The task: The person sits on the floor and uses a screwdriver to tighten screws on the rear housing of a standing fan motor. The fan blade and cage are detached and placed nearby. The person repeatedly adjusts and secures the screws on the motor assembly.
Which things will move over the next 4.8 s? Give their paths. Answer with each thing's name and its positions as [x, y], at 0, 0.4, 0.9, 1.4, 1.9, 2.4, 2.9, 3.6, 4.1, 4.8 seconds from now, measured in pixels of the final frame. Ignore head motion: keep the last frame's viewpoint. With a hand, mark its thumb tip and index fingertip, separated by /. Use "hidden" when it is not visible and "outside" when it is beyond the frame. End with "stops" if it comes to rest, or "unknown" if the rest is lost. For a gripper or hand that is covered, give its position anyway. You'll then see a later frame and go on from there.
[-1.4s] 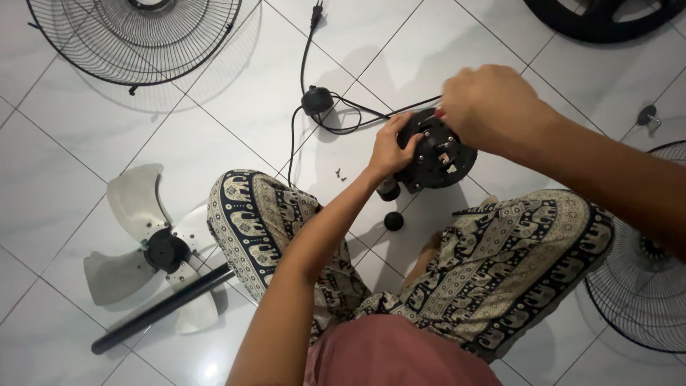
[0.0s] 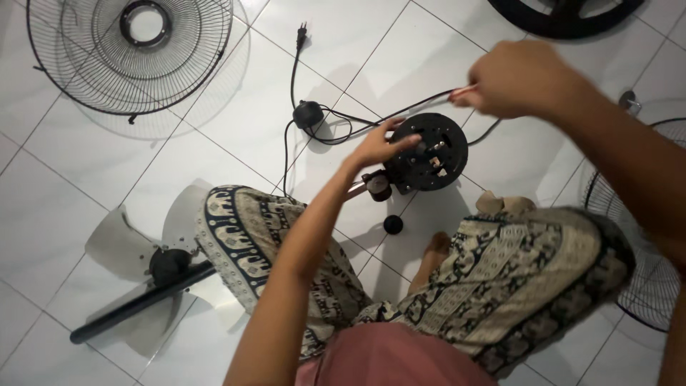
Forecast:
red-and-white handled screwdriver: [463, 95] [448, 96] [459, 114] [470, 113] [505, 112] [524, 94] [484, 85] [451, 90] [464, 84] [461, 89]
small metal screw: hidden hidden hidden hidden [425, 116] [481, 127] [457, 128] [446, 133] [448, 128] [452, 131]
left hand: [413, 141]/[401, 121] [348, 157]/[345, 148] [332, 178]/[322, 171] [331, 172]/[327, 171] [416, 118]/[418, 115] [483, 126]/[481, 118] [457, 117]/[456, 105] [413, 97]/[413, 104] [355, 78]/[351, 84] [431, 129]/[422, 115]
right hand: [457, 103]/[486, 95] [463, 107]/[466, 102] [474, 124]/[466, 124] [488, 126]/[479, 128] [465, 155]/[478, 146] [487, 134]/[497, 126] [462, 128]/[476, 123] [447, 130]/[461, 124] [457, 125]/[462, 120] [454, 128]/[465, 125]

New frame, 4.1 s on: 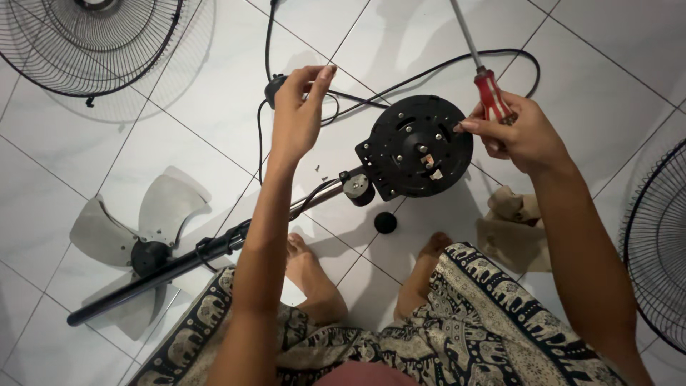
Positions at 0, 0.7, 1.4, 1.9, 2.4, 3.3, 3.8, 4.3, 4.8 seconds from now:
red-and-white handled screwdriver: [480, 70] [477, 75] [466, 71] [466, 64] [479, 68] [563, 118] [532, 120] [510, 116] [497, 126]
black fan motor on its pole: [422, 147] [427, 147] [429, 146] [428, 141] [434, 139] [433, 138] [434, 138] stops
small metal screw: [456, 129] [460, 131] [457, 128] [454, 124] [470, 124] [469, 121] [469, 121] hidden hidden
left hand: [330, 70]/[330, 72] [428, 140]/[420, 114] [427, 134]/[429, 113] [458, 156]/[445, 130] [466, 133]/[459, 119] [464, 126]/[460, 123] stops
right hand: [467, 126]/[475, 119] [464, 128]/[479, 123] [457, 126]/[482, 116] [455, 121]/[489, 113] [476, 109]/[492, 112] [593, 103]/[634, 95] [510, 139]/[559, 104] [488, 130]/[564, 119] [475, 141]/[516, 119]

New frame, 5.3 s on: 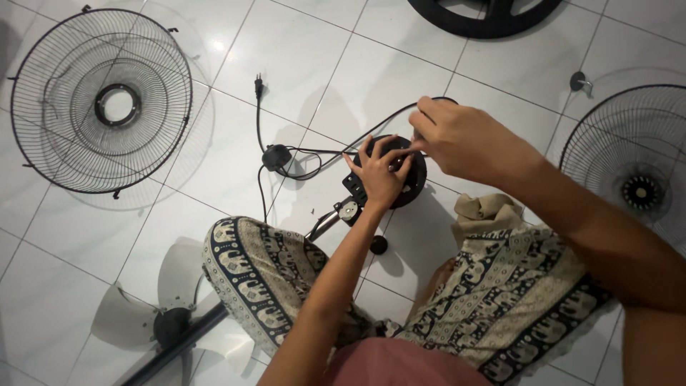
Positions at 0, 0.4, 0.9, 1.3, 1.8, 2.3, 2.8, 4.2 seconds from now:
red-and-white handled screwdriver: [420, 139] [433, 137] [424, 142] [431, 140] [430, 144] [436, 137] [423, 139] [436, 144]
left hand: [412, 159]/[408, 154] [408, 184]/[403, 142] [406, 184]/[401, 141] [405, 182]/[400, 139] [428, 150]/[431, 134] [423, 149]/[433, 132] [426, 151]/[430, 136] [415, 148]/[434, 140]
right hand: [416, 146]/[424, 132] [425, 141]/[432, 122] [425, 152]/[434, 133] [432, 154]/[434, 122] [445, 151]/[427, 130] [420, 150]/[450, 130] [435, 146]/[419, 131] [440, 159]/[437, 133]

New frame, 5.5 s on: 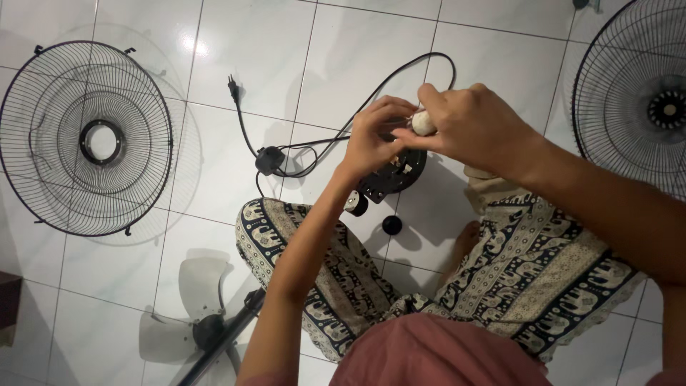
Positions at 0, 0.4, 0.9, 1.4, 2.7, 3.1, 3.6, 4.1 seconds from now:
red-and-white handled screwdriver: [418, 124] [414, 121] [419, 122] [433, 114] [424, 118] [445, 108] [420, 118] [423, 123]
left hand: [409, 135]/[413, 112] [413, 130]/[418, 116] [413, 134]/[410, 112] [415, 131]/[421, 109] [415, 129]/[422, 115] [432, 137]/[429, 117] [405, 129]/[414, 121] [419, 139]/[424, 116]
right hand: [400, 138]/[433, 112] [424, 143]/[411, 98] [416, 146]/[438, 118] [415, 133]/[436, 97] [428, 139]/[436, 111] [425, 120]/[475, 115] [442, 130]/[416, 103] [410, 140]/[448, 116]

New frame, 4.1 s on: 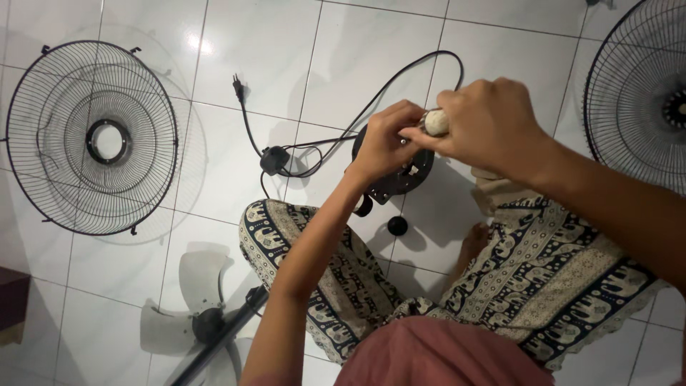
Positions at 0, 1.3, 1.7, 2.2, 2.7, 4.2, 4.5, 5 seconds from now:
red-and-white handled screwdriver: [429, 123] [425, 115] [434, 112] [432, 137] hidden [473, 150] [485, 128] [501, 126]
black fan motor on its pole: [396, 158] [396, 158] [396, 158] [399, 159] [406, 159] [414, 169] stops
left hand: [425, 139]/[430, 117] [427, 124]/[422, 118] [420, 131]/[425, 127] [415, 194]/[388, 116] [420, 193]/[382, 120] [358, 239]/[342, 232] [354, 240]/[349, 236] [362, 258]/[358, 255]
right hand: [415, 140]/[455, 116] [442, 126]/[429, 105] [416, 131]/[445, 106] [471, 135]/[471, 130] [451, 140]/[456, 137] [484, 176]/[474, 185] [495, 153]/[485, 169] [505, 153]/[494, 159]

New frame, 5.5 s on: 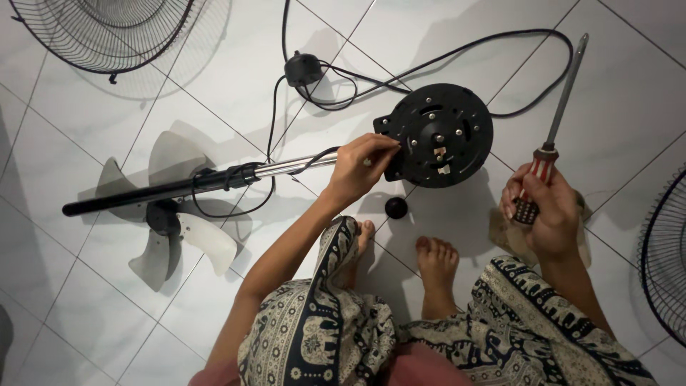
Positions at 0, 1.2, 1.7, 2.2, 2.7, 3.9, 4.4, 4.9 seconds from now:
red-and-white handled screwdriver: [550, 143] [535, 144] stops
right hand: [532, 178]/[521, 174] [518, 178]/[509, 176] stops

